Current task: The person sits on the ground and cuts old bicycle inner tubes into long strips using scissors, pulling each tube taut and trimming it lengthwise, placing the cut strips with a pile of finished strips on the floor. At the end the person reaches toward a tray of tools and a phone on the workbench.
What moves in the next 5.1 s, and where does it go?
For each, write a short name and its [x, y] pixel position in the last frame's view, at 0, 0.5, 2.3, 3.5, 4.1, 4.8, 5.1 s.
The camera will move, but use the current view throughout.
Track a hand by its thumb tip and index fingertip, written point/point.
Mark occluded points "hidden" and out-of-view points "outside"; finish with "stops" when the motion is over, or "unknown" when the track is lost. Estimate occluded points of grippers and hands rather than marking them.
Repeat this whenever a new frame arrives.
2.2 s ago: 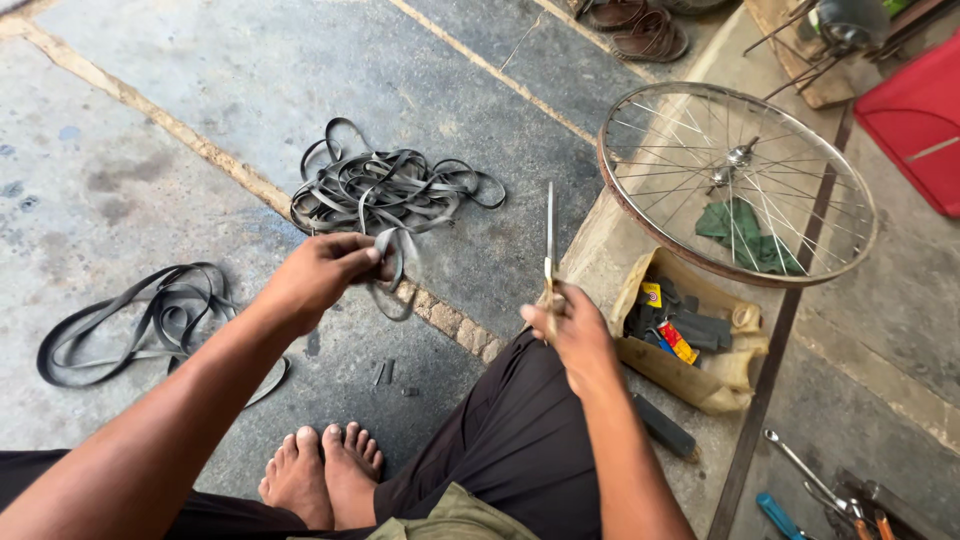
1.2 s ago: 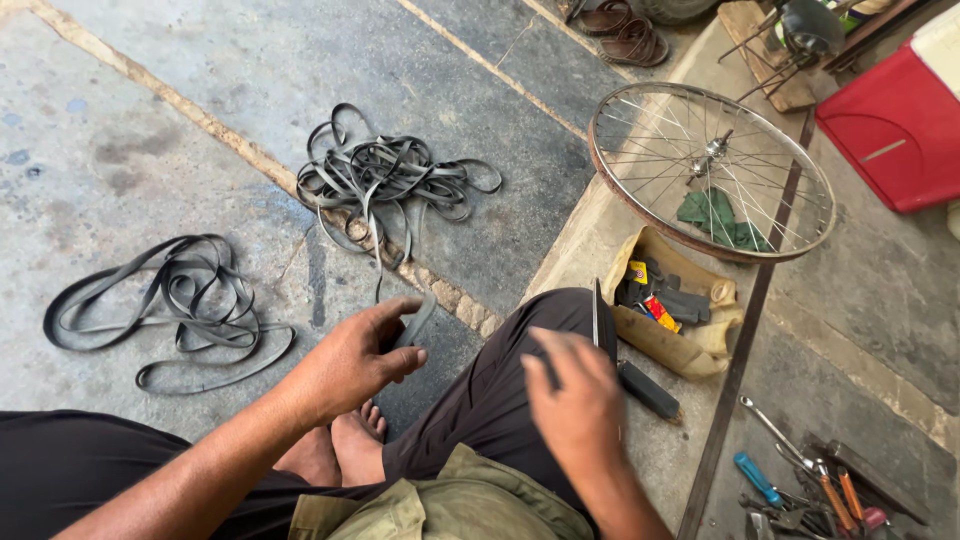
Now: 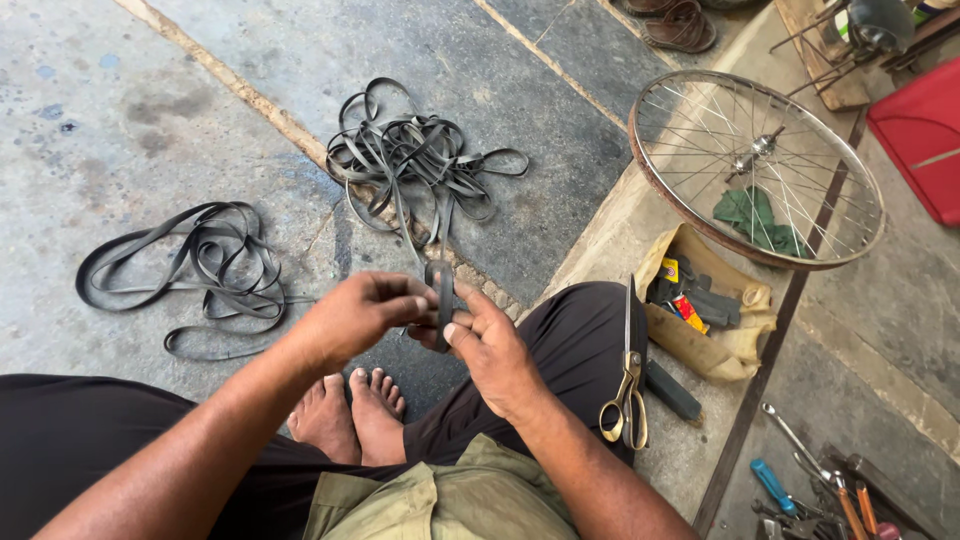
long black rubber strip: [442, 293] [437, 290] [530, 57] [762, 278] [753, 195] [512, 248] [462, 241]
tangled bunch of rubber strips: [408, 158] [408, 158] [408, 158] [392, 139] [412, 133] [403, 155] [403, 155]
left hand: [422, 302]/[431, 303] [426, 298]/[432, 303] [386, 227]/[373, 172] [470, 173]/[482, 162] [433, 88]/[431, 95] [488, 252]/[506, 234] [426, 215]/[457, 194]
right hand: [447, 327]/[437, 282] [455, 313]/[458, 273] outside outside [894, 191]/[909, 189] [530, 215]/[525, 188] [472, 307]/[480, 258]

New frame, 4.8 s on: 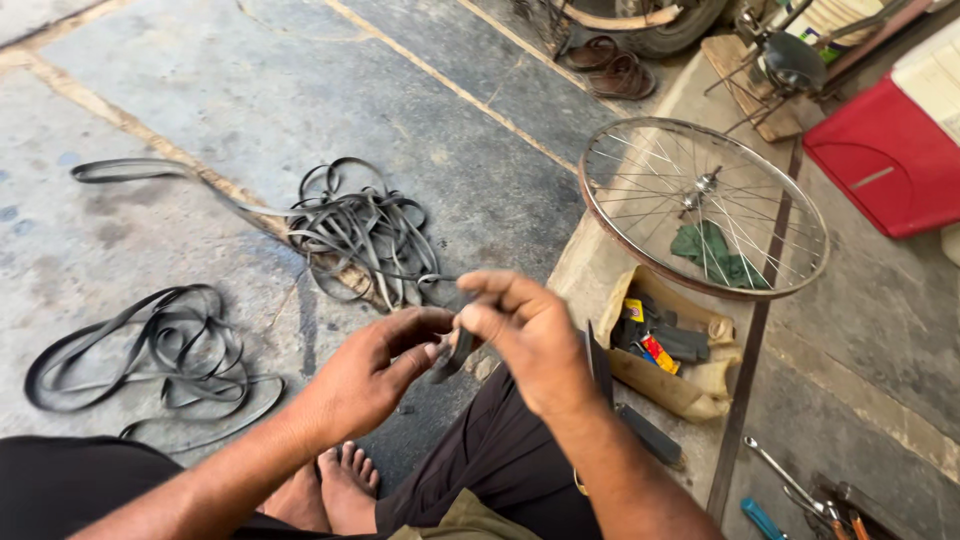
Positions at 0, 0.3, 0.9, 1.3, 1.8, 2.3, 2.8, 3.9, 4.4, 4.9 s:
long black rubber strip: [454, 348] [404, 343] [348, 369] [351, 362] [353, 351] [340, 355] [333, 367] [368, 378] [391, 385] [395, 379]
left hand: [430, 355]/[451, 329] [359, 323]/[394, 293] [295, 339]/[330, 286] [314, 359]/[349, 305] [309, 358]/[342, 305] [281, 339]/[320, 288] [272, 327]/[321, 289] [362, 380]/[367, 379] [351, 440]/[349, 441] [325, 433]/[325, 435]
right hand: [469, 314]/[462, 285] [421, 413]/[426, 356] [372, 473]/[362, 447] [356, 433]/[358, 429] [344, 427]/[363, 384] [389, 491]/[387, 476] [342, 429]/[353, 427] [373, 402]/[374, 360] [425, 350]/[421, 301] [475, 329]/[446, 297]

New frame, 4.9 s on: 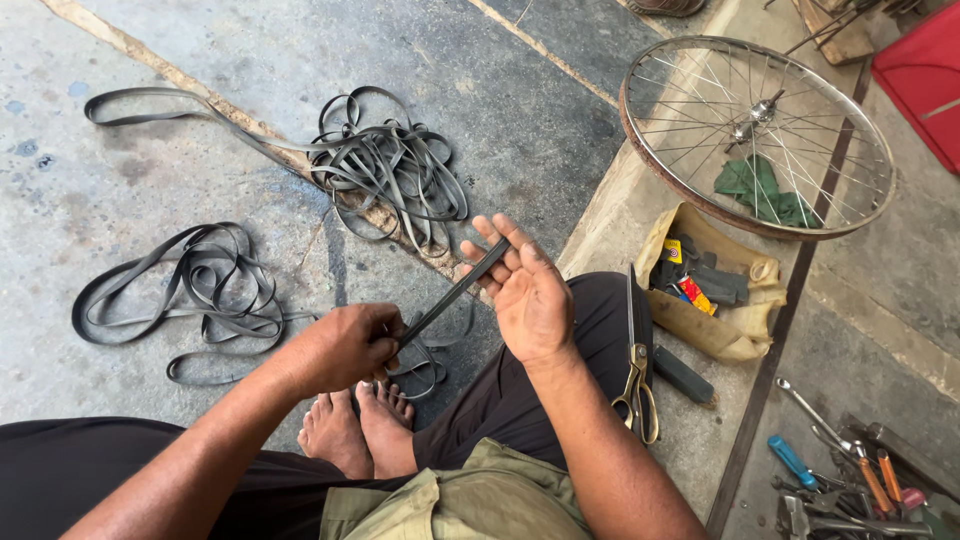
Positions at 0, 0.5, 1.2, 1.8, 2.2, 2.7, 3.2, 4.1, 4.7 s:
long black rubber strip: [450, 295] [442, 289] [420, 292] [463, 278] [466, 271] [422, 294] [473, 278] [435, 287] [427, 292]
left hand: [386, 344]/[386, 346] [403, 329]/[404, 337] [397, 299]/[411, 284] [430, 328]/[439, 332] [415, 333]/[432, 324] [413, 318]/[428, 273] [414, 338]/[430, 334] [408, 336]/[422, 320] [419, 317]/[427, 314]
right hand: [529, 246]/[498, 217] [510, 243]/[501, 211] [433, 299]/[433, 271] [503, 232]/[500, 238] [524, 222]/[520, 224] [421, 299]/[424, 312] [546, 222]/[533, 222] [453, 276]/[449, 235] [440, 285]/[428, 259]

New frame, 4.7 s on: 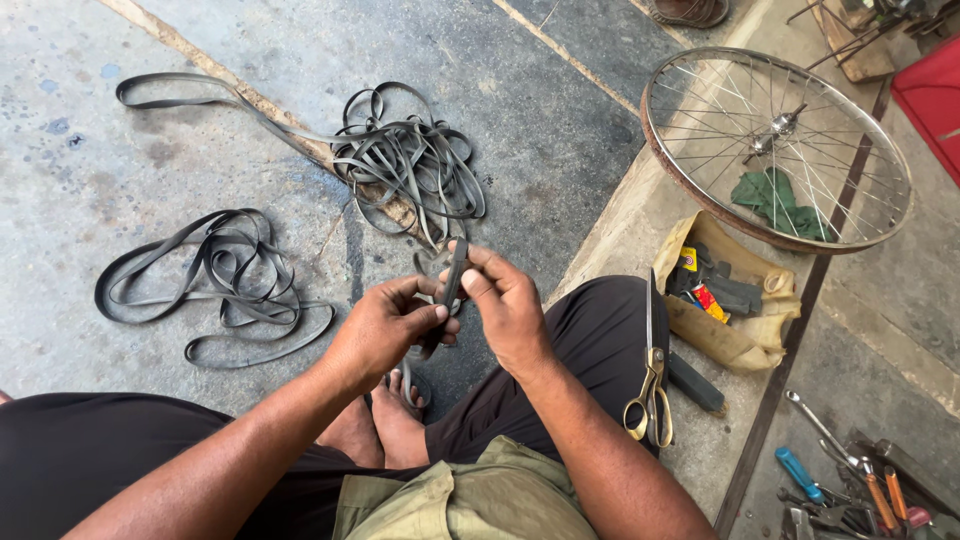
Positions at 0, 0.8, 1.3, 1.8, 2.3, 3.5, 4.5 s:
long black rubber strip: [453, 280] [460, 284] [453, 290] [436, 301] [527, 263] [493, 276] [529, 254]
left hand: [443, 305]/[451, 303] [448, 310]/[454, 309] [443, 304]/[450, 303] [443, 309]/[443, 304] [438, 317]/[440, 329] [412, 321]/[431, 298] [351, 287]/[353, 291]
right hand: [466, 275]/[455, 248] [464, 278]/[463, 251] [473, 278]/[467, 266] [448, 303]/[449, 285] [617, 219]/[625, 213] [594, 209]/[571, 206] [768, 211]/[739, 197]

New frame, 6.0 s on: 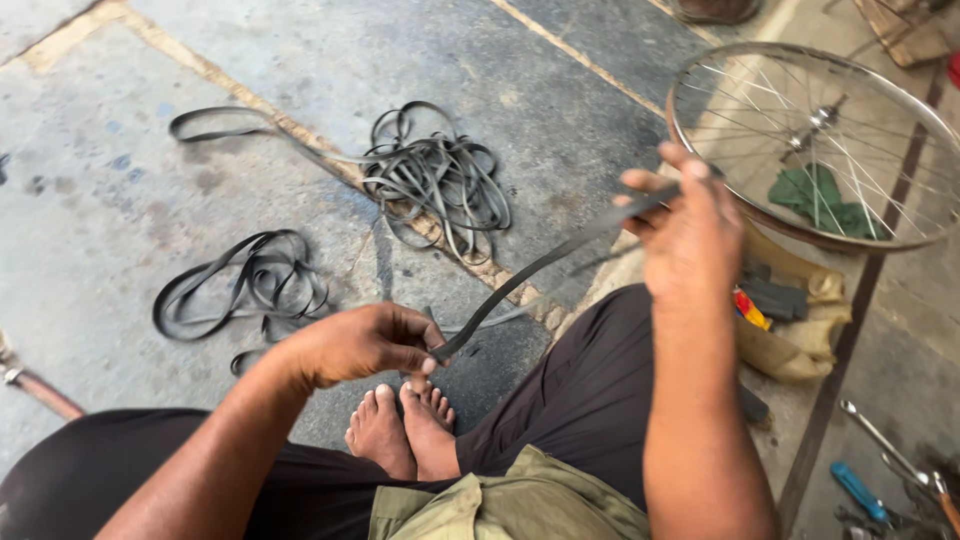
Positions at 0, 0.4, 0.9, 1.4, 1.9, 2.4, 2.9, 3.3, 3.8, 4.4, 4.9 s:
long black rubber strip: [540, 262] [441, 288] [438, 289] [441, 288] [444, 282] [445, 295] [456, 290] [446, 284] [446, 290] stops
left hand: [433, 363]/[441, 362] [430, 319]/[447, 283] [436, 305]/[456, 294] [445, 308]/[449, 306] [434, 292]/[441, 318] [443, 296]/[456, 288] [461, 307]/[470, 290] [463, 320]/[472, 267] [464, 311]/[472, 292] [452, 306]/[462, 300] [453, 305]/[460, 299]
right hand: [696, 160]/[673, 147] [500, 212]/[486, 226] [464, 264]/[440, 255] [445, 301]/[446, 274] [458, 282]/[455, 271] [478, 315]/[463, 298] [474, 305]/[477, 305] [480, 317]/[482, 311] [478, 312]/[480, 302] [469, 332]/[465, 307] [479, 325]/[467, 303]

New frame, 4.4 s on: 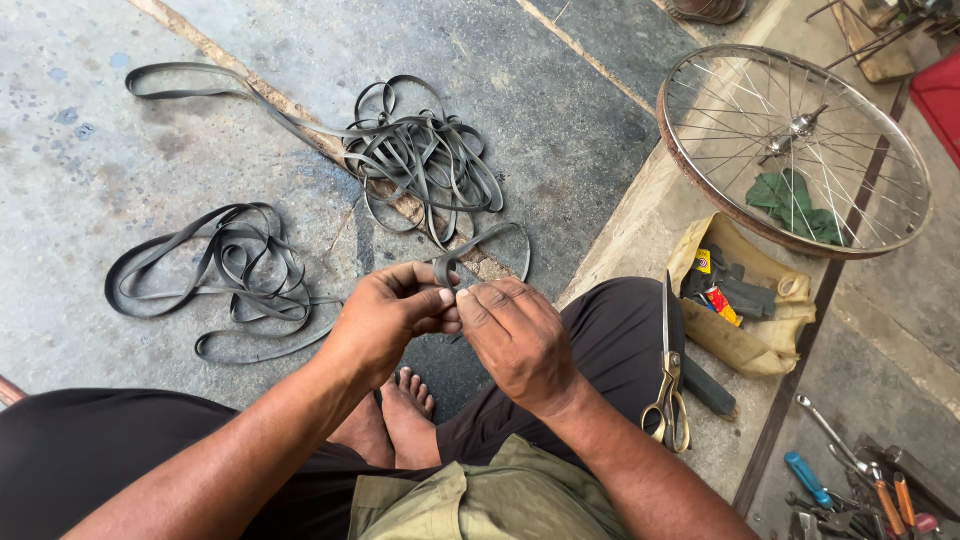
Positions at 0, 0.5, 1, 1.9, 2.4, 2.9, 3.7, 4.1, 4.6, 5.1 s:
brass-handled scissors: [670, 363] [670, 363] [670, 363] [690, 368] [552, 351] [513, 341] [502, 342] [535, 363] [720, 402] [717, 424]
long black rubber strip: [453, 272] [449, 273] [432, 272] [472, 289] [454, 283] [437, 281] [430, 285] [436, 285] [242, 209] [133, 301]
left hand: [446, 291]/[455, 285] [446, 289]/[453, 283] [433, 286]/[442, 270] [475, 308]/[480, 284] [457, 298]/[452, 275] [454, 299]/[440, 288] [453, 306]/[438, 297] [446, 305]/[440, 302] [369, 332]/[354, 327] [408, 386]/[388, 373]
right hand: [465, 317]/[464, 292] [475, 310]/[465, 288] [618, 330]/[621, 308] [666, 414]/[688, 388] [506, 411]/[552, 346] [466, 404]/[510, 338] [485, 385]/[501, 351] [505, 373]/[522, 362] [704, 437]/[739, 423] [707, 453]/[728, 433]

